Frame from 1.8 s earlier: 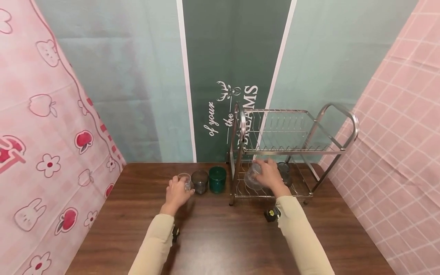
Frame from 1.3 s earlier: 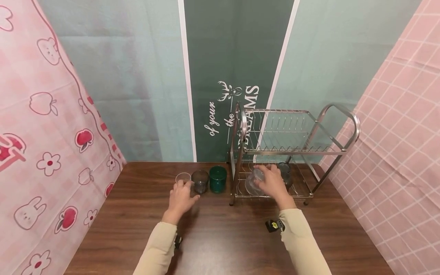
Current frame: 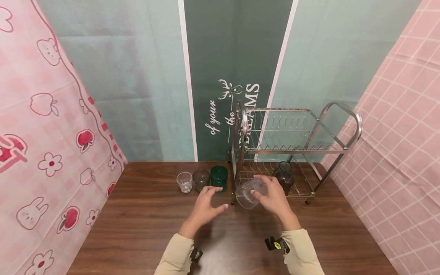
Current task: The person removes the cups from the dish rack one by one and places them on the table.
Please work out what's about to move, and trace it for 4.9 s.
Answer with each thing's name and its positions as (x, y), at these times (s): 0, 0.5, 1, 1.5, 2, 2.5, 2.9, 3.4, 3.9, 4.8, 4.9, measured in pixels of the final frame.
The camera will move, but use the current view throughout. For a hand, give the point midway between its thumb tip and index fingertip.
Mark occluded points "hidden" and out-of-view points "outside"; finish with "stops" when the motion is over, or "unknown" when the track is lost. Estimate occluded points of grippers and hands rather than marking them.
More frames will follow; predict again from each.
large clear plastic cup: (251, 193) (246, 197) (239, 199) (234, 201) (227, 198) (219, 198) (215, 198) (215, 196) (216, 195) (219, 195) (220, 195)
left hand: (229, 199) (234, 201) (231, 198) (225, 199) (221, 196) (218, 196) (218, 195) (220, 193) (223, 193) (227, 192) (228, 192)
right hand: (259, 186) (259, 189) (254, 192) (253, 194) (251, 200) (259, 199) (269, 194) (277, 184) (281, 180) (283, 177) (283, 177)

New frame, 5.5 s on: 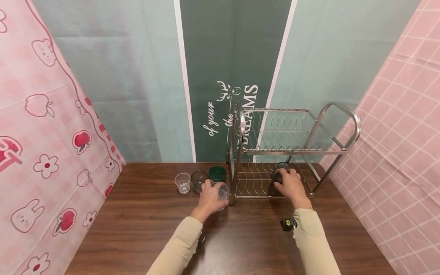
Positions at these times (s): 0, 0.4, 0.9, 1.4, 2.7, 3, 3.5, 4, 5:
tall dark brown cup: (278, 183) (278, 183) (278, 182) (277, 182) (270, 188) (267, 190) (260, 193) (251, 196) (246, 197)
left hand: (230, 195) (231, 194) (229, 193) (226, 192) (241, 199) (243, 200) (243, 199) (243, 199) (239, 198)
right hand: (282, 178) (283, 178) (284, 177) (285, 176) (282, 181) (280, 184) (276, 186) (270, 189) (267, 189)

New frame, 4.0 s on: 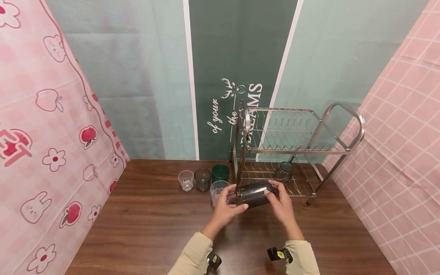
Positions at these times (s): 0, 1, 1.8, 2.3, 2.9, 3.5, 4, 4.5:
tall dark brown cup: (255, 194) (250, 194) (239, 194) (229, 194) (218, 193) (210, 194) (206, 193) (199, 191)
left hand: (246, 197) (242, 196) (234, 194) (224, 191) (216, 190) (209, 190) (207, 188) (204, 186)
right hand: (273, 188) (270, 188) (270, 191) (275, 190) (285, 185) (286, 180) (286, 177) (286, 176)

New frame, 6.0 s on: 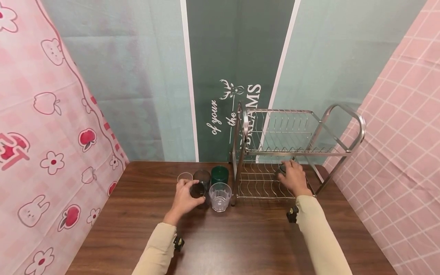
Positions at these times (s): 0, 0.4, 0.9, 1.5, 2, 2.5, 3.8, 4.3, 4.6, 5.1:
smoky gray faceted cup: (283, 172) (283, 171) (282, 171) (281, 170) (281, 171) (281, 169) (275, 179) (271, 183) (269, 184) (266, 187)
left hand: (204, 192) (205, 191) (207, 189) (208, 190) (208, 188) (208, 187) (226, 194) (235, 198) (238, 198) (246, 199)
right hand: (288, 169) (288, 168) (288, 168) (286, 169) (285, 167) (285, 165) (279, 174) (275, 178) (273, 180) (270, 182)

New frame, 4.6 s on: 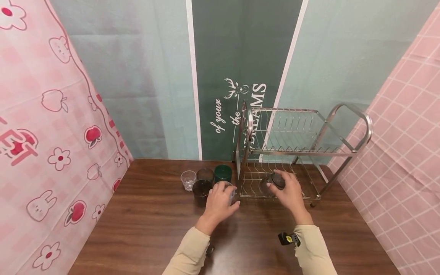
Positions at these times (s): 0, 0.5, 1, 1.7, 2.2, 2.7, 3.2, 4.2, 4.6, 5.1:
smoky gray faceted cup: (273, 184) (270, 187) (265, 188) (253, 191) (250, 191) (242, 193) (230, 191) (203, 187) (197, 186) (189, 187)
left hand: (242, 197) (250, 198) (253, 197) (254, 193) (250, 191) (245, 192) (234, 190) (209, 185) (203, 185) (195, 185)
right hand: (277, 179) (274, 181) (273, 182) (267, 185) (268, 182) (262, 187) (253, 192) (237, 202) (233, 199) (223, 200)

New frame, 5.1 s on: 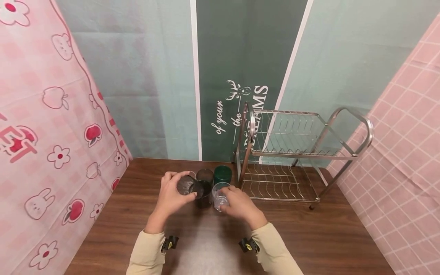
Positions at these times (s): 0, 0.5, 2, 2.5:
right hand: (223, 202) (215, 199) (207, 197) (208, 200)

